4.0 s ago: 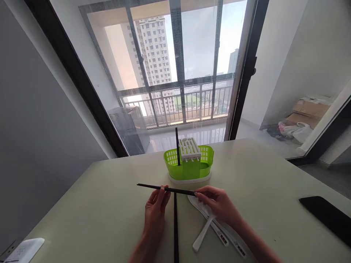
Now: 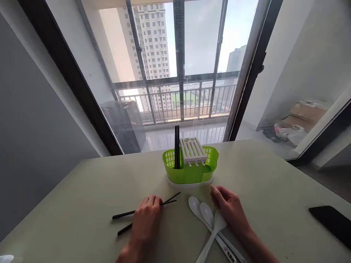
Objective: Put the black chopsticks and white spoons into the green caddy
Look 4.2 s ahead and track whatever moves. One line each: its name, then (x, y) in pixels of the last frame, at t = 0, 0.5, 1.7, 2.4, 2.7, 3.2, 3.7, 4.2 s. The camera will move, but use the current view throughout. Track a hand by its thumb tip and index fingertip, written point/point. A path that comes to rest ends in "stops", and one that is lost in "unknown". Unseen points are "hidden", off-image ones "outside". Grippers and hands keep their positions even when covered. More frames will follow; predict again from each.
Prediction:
pair of black chopsticks: (147, 210) (178, 190) (181, 191) (181, 191) stops
left hand: (157, 207)/(162, 209) (175, 180)/(174, 176) (176, 190)/(176, 186) (173, 190)/(173, 191) (173, 190)/(172, 190) (172, 189)/(171, 190) (171, 189)/(170, 189) (166, 190)/(165, 189)
right hand: (211, 187)/(213, 201) (211, 188)/(212, 202) (211, 190)/(208, 195) (209, 192)/(208, 195) stops

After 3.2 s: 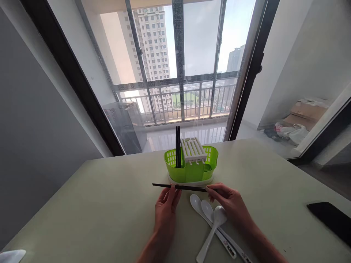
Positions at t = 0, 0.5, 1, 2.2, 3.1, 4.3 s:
pair of black chopsticks: (180, 188) (180, 188) (180, 188) (171, 147) (176, 148) hidden
white spoon: (212, 232) (212, 232) (212, 232) (212, 232) (212, 232) (210, 239)
left hand: (173, 187)/(173, 188) (173, 187)/(172, 187) (168, 188)/(167, 187) (176, 139)/(171, 138) (151, 175)/(153, 180) (159, 191)/(163, 197)
right hand: (209, 191)/(206, 191) (209, 191)/(206, 191) (209, 192)/(206, 192) (213, 186)/(210, 190) (210, 188)/(210, 195) (224, 225)/(213, 216)

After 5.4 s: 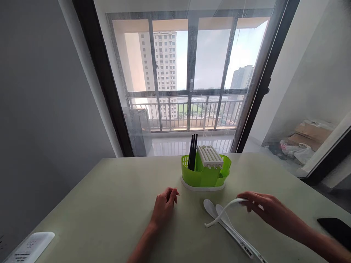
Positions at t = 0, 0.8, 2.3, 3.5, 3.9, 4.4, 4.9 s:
white spoon: (224, 210) (201, 158) (198, 168) stops
white spoon: (239, 235) (239, 235) (239, 235) (239, 237) (244, 214) (205, 158) (188, 160)
right hand: (244, 201)/(237, 201) (207, 156)/(207, 155) (231, 211)/(222, 203) (229, 220)/(219, 212) (229, 196)/(223, 194) (202, 150)/(201, 143) (184, 158)/(183, 157)

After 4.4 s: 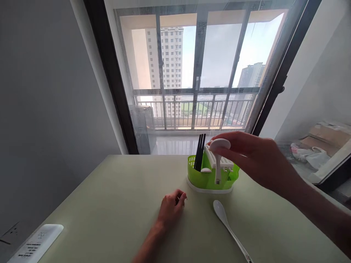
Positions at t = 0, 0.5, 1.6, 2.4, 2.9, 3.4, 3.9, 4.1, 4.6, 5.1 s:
white spoon: (218, 159) (197, 159) (196, 168) (196, 164) stops
white spoon: (230, 231) (230, 231) (230, 231) (226, 226) (203, 203) (205, 201) (209, 202) (206, 204) (186, 170) (187, 152)
left hand: (185, 193)/(187, 200) (185, 194)/(187, 201) (186, 195)/(187, 202) (187, 194)/(187, 202) (185, 191)/(186, 196) (198, 196)/(196, 203) (199, 195)/(197, 215) (208, 203)/(203, 214) (179, 174)/(176, 174) (191, 150)/(183, 152)
right hand: (215, 151)/(213, 143) (192, 158)/(191, 157) (203, 175)/(193, 167) (229, 229)/(232, 238) (209, 208)/(214, 216) (211, 205)/(210, 209) (216, 206)/(209, 204) (217, 208)/(208, 204) (219, 203)/(214, 191) (218, 202)/(213, 194)

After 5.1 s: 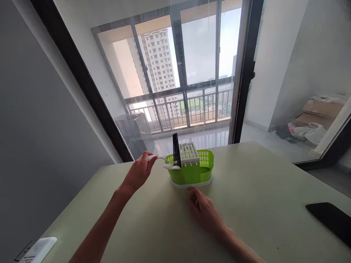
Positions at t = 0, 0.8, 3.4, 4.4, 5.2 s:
white spoon: (159, 157) (165, 158) (201, 152) stops
left hand: (156, 156)/(154, 158) (168, 157)/(167, 161) (162, 188)/(165, 193) stops
right hand: (191, 199)/(187, 192) (190, 198)/(186, 194) (221, 181)/(225, 175) (200, 181)/(202, 187) (201, 181)/(202, 187)

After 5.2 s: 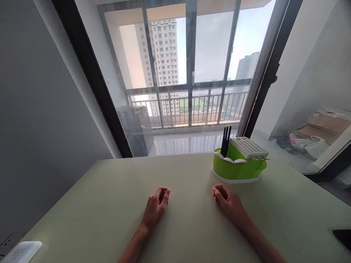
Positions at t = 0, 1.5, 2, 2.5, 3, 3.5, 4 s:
green utensil caddy: (239, 164) (239, 164) (239, 164) (239, 164) (238, 164) (227, 165) (208, 168)
right hand: (214, 188)/(214, 195) (255, 181)/(262, 176) (250, 183)/(257, 169) (248, 182)/(256, 170) (247, 183)/(254, 171) (238, 186)/(242, 172) (220, 194)/(218, 178)

